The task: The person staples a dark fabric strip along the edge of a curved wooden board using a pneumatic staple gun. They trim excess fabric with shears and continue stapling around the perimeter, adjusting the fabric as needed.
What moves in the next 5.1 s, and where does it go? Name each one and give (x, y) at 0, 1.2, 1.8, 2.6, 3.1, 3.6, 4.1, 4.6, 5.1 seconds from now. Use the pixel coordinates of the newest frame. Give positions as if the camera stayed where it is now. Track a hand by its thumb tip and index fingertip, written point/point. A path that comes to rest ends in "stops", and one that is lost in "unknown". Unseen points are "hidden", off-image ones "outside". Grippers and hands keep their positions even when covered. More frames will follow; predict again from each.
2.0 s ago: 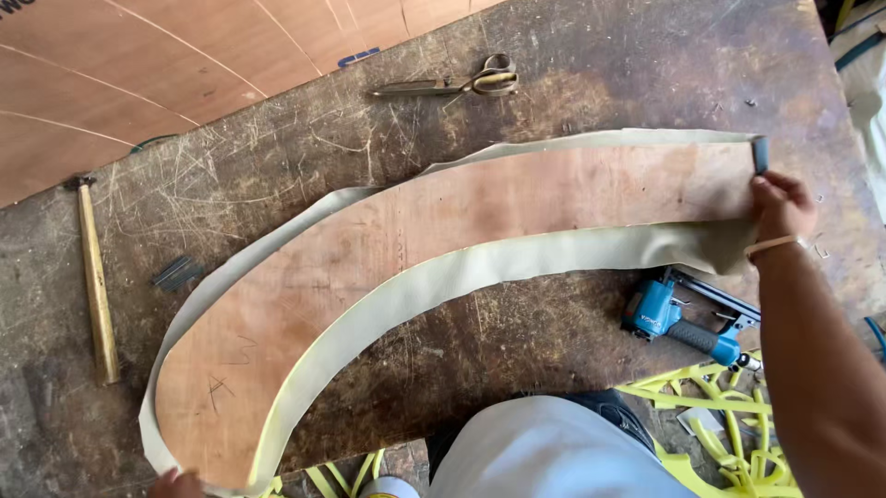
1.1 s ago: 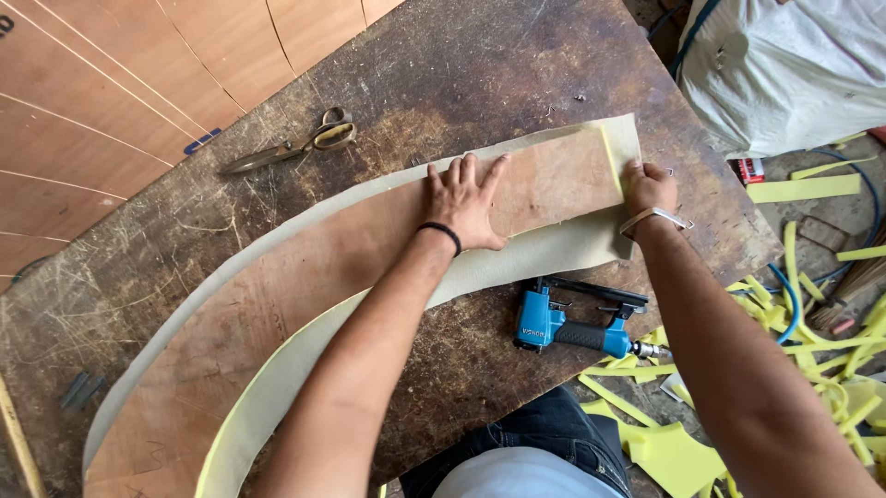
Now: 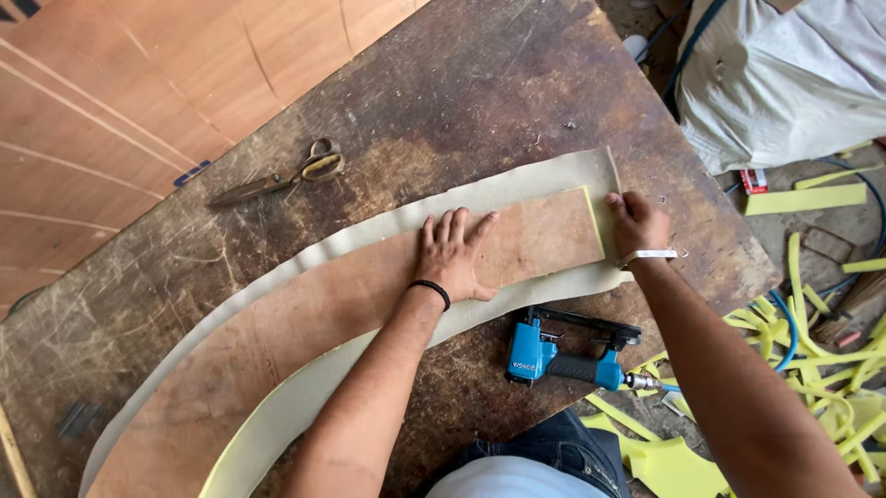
curved wooden board: (321, 310) (322, 309) (358, 292) (330, 299) (265, 353) (278, 342) stops
dark fabric strip with pale backing: (325, 373) (379, 347) (377, 351) (315, 391) (311, 399) stops
large metal shears: (288, 180) (288, 180) (288, 180) (288, 180) (288, 180) (288, 180) (288, 180) (288, 180) (328, 205)
left hand: (496, 297)/(497, 208) (175, 374)/(162, 364) (146, 385)/(143, 381) outside outside outside (232, 400)/(214, 383) (254, 361)/(223, 337) (254, 355)/(220, 334)
right hand: (613, 196)/(618, 202) (290, 365)/(300, 370) (329, 353)/(335, 354) (264, 390)/(274, 393) outside outside (365, 444)/(374, 444) (360, 203)/(349, 174) (349, 247)/(367, 212)

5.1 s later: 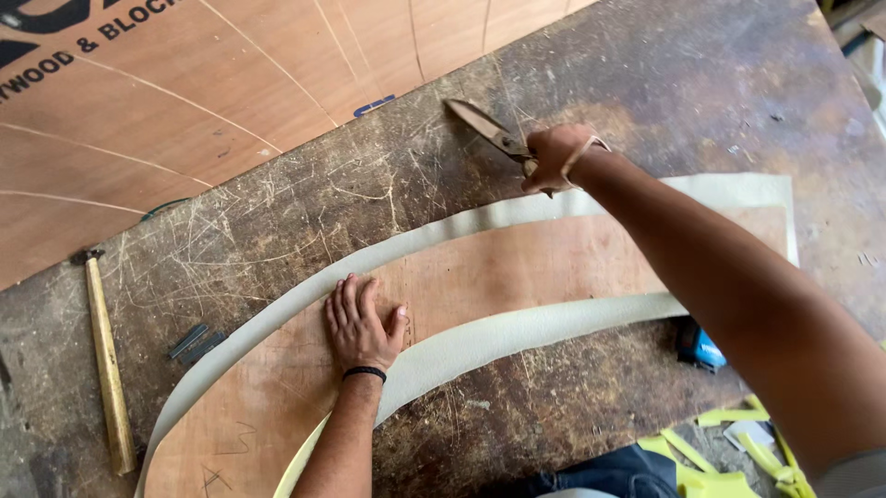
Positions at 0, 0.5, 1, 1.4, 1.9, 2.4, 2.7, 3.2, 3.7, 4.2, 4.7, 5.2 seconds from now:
curved wooden board: (422, 293) (422, 293) (422, 293) (422, 292) (427, 296) (423, 311) (427, 316) (423, 326) (428, 310) (435, 297) (442, 303) (430, 314)
dark fabric strip with pale backing: (443, 354) (443, 354) (443, 354) (443, 354) (443, 354) (443, 354) (443, 354) (443, 354) (443, 354) (443, 354) (460, 369) (465, 372)
large metal shears: (509, 144) (645, 294) (727, 333) (767, 375) (759, 334) (774, 328) (776, 318) (792, 309) outside outside stops
small yellow foam offcut: hidden hidden hidden (882, 261) (882, 261) (882, 261) (882, 261) (882, 261) (882, 261) outside outside hidden
left hand: (398, 305)/(366, 277) (651, 263)/(654, 269) (743, 278)/(705, 245) (707, 307)/(732, 207) (715, 304)/(761, 204) (712, 316)/(759, 217) (721, 318)/(767, 220) (717, 318)/(757, 217) (724, 315)/(767, 210) (728, 314)/(768, 210) (727, 317)/(770, 212) (711, 320)/(744, 223)
right hand: (519, 194)/(536, 162) (637, 374)/(665, 343) (713, 388)/(718, 394) (748, 419)/(752, 432) (732, 380)/(735, 389) (740, 374)/(748, 382) (741, 363)/(741, 371) (745, 348)/(742, 363) (823, 300)/(850, 277) (863, 130)/(874, 126) (738, 235)/(739, 240) (741, 245)/(751, 247)

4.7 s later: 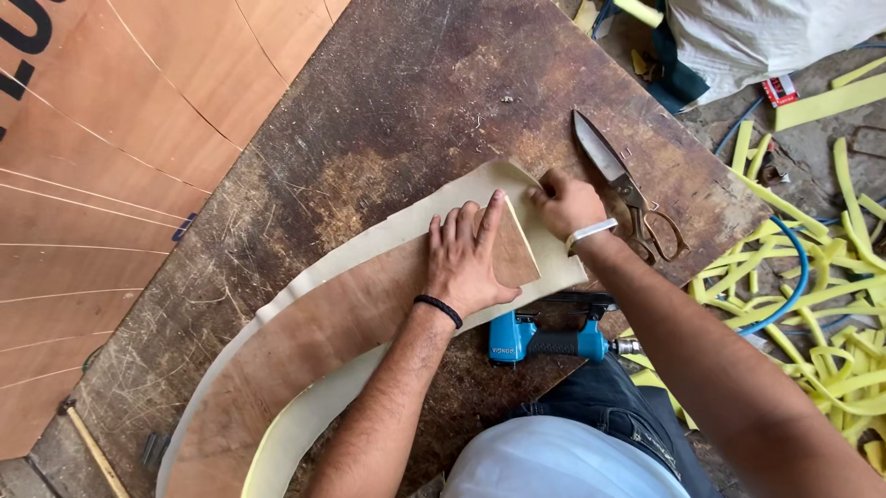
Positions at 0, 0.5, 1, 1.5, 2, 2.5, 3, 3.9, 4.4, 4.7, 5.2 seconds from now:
curved wooden board: (284, 349) (280, 360) (278, 351) (273, 354) (277, 363) (264, 353) (264, 376) (245, 398) (246, 412) (261, 403) (278, 395)
dark fabric strip with pale backing: (321, 398) (315, 405) (312, 402) (306, 399) (312, 405) (295, 399) (294, 422) (270, 451) (270, 459) (287, 447) (303, 442)
blue pneumatic staple gun: (547, 332) (547, 332) (547, 332) (547, 332) (547, 332) (547, 332) (547, 332) (535, 230) (535, 218) (519, 214) (519, 214)
left hand: (508, 293)/(491, 189) (510, 293)/(496, 194) (510, 285)/(487, 191) (512, 284)/(493, 194) (513, 225)/(493, 241) (480, 221)/(461, 244) (480, 229)/(471, 254) (472, 218)/(469, 230) (471, 222)/(470, 236) (485, 229)/(478, 237) (464, 238)/(436, 224)
right hand: (525, 192)/(539, 192) (522, 207)/(544, 199) (546, 224)/(561, 224) (535, 222)/(546, 218) (514, 255)/(514, 248) (505, 161)/(451, 205) (508, 232)/(508, 217) (555, 250)/(581, 241) (555, 225)/(566, 194) (513, 248)/(527, 187) (526, 262)/(543, 253)

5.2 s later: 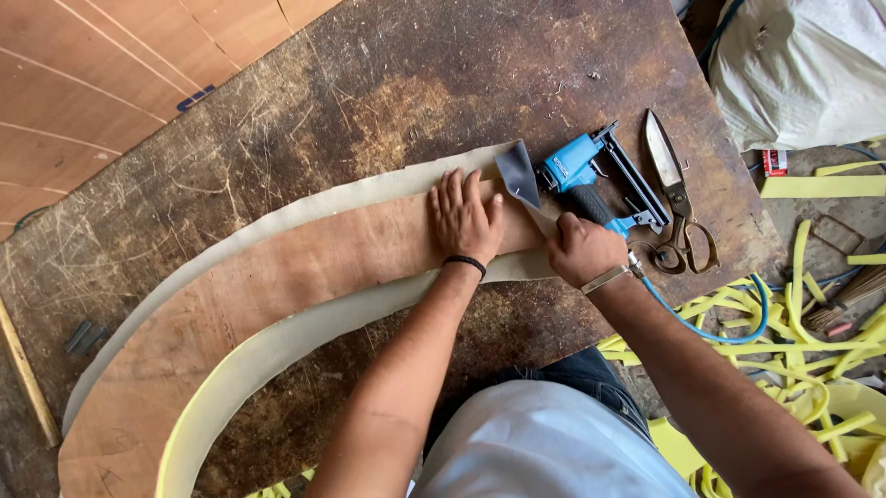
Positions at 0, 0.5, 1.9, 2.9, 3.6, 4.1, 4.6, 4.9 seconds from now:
curved wooden board: (263, 288) (273, 297) (246, 298) (241, 300) (276, 302) (277, 268) (297, 265) (279, 262)
dark fabric strip with pale backing: (293, 339) (302, 340) (276, 344) (275, 348) (290, 353) (301, 320) stops
blue pneumatic staple gun: (598, 185) (598, 185) (568, 263) (611, 203) (611, 188) (611, 188) (611, 188) (601, 157)
left hand: (496, 199)/(472, 176) (503, 215)/(475, 188) (513, 252)/(495, 173) (517, 255)/(498, 177) (498, 190)/(501, 171) (500, 170)/(512, 164) (530, 201)/(528, 202) (506, 229)/(515, 196)
right hand: (548, 242)/(564, 239) (529, 269)/(546, 272) (580, 287)/(584, 264) (592, 227)/(619, 203) (516, 211)/(529, 203) (509, 203)/(513, 194) (524, 240)/(529, 230) (564, 193)/(603, 135)

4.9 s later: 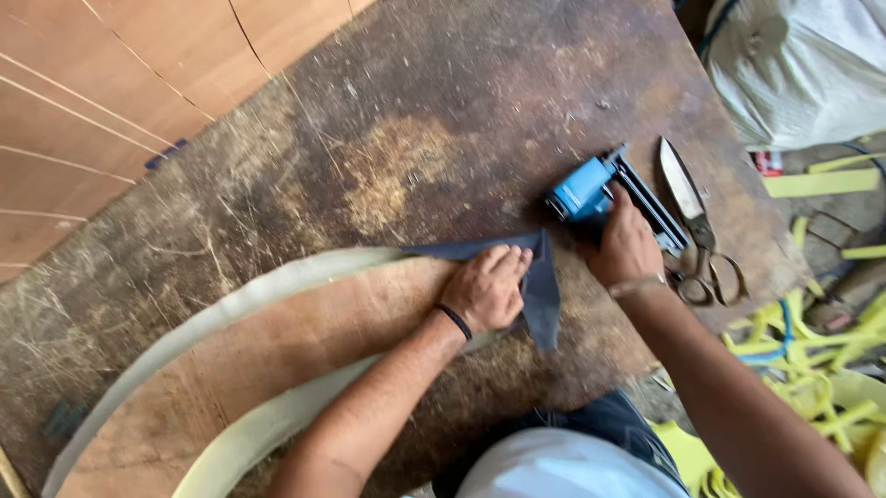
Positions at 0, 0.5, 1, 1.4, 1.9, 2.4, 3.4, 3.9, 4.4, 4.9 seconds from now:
curved wooden board: (270, 346) (238, 367) (237, 368) (248, 364) (255, 373) (263, 366) (245, 369) (254, 358) (253, 365) (241, 365)
dark fabric strip with pale backing: (298, 407) (275, 421) (275, 420) (284, 420) (292, 428) (258, 448) (224, 459) (274, 427) (282, 427) (276, 422)
blue pneumatic staple gun: (609, 201) (584, 260) (568, 270) (627, 238) (625, 263) (625, 263) (625, 263) (625, 263) (602, 322) (588, 308)
left hand: (517, 284)/(524, 248) (519, 278)/(524, 247) (526, 275)/(518, 262) (510, 270)/(523, 264) (511, 379)/(529, 370) (526, 310)/(542, 308) (526, 310)/(519, 298) (535, 280)/(535, 261) (541, 273)/(530, 265) (534, 264)/(534, 253)
right hand: (576, 242)/(614, 181) (569, 281)/(587, 293) (555, 286)/(567, 294) (604, 279)/(651, 229) (530, 345)/(546, 312) (534, 336)/(534, 324) (537, 283)/(538, 298) (582, 283)/(590, 267) (598, 342)/(611, 326) (580, 336)/(596, 334)

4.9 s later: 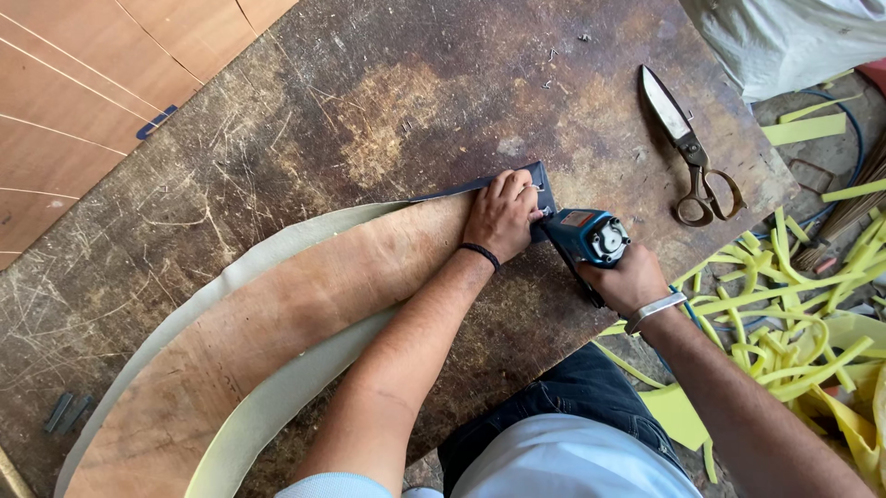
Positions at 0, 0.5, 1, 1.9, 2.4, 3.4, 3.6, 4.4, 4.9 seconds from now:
curved wooden board: (256, 321) (261, 326) (236, 344) (309, 246) (341, 208) (190, 421) (184, 432) (164, 471) (157, 472)
dark fabric strip with pale backing: (293, 380) (299, 378) (273, 401) (340, 316) (390, 271) (328, 377) (320, 385) (308, 420) (240, 487)
blue pneumatic staple gun: (588, 245) (609, 263) (574, 348) (426, 486) (173, 471) outside stops
left hand: (533, 209)/(531, 197) (534, 207)/(535, 200) (190, 453)/(149, 455) (188, 488)/(191, 485) (217, 470)/(207, 464) outside outside outside (225, 481)/(223, 457)
right hand: (584, 272)/(599, 270) (598, 285)/(606, 279) (573, 361)/(600, 371) (451, 478)/(490, 480) (286, 406)/(235, 376) (310, 492)/(322, 486) (310, 491)/(319, 488) outside outside

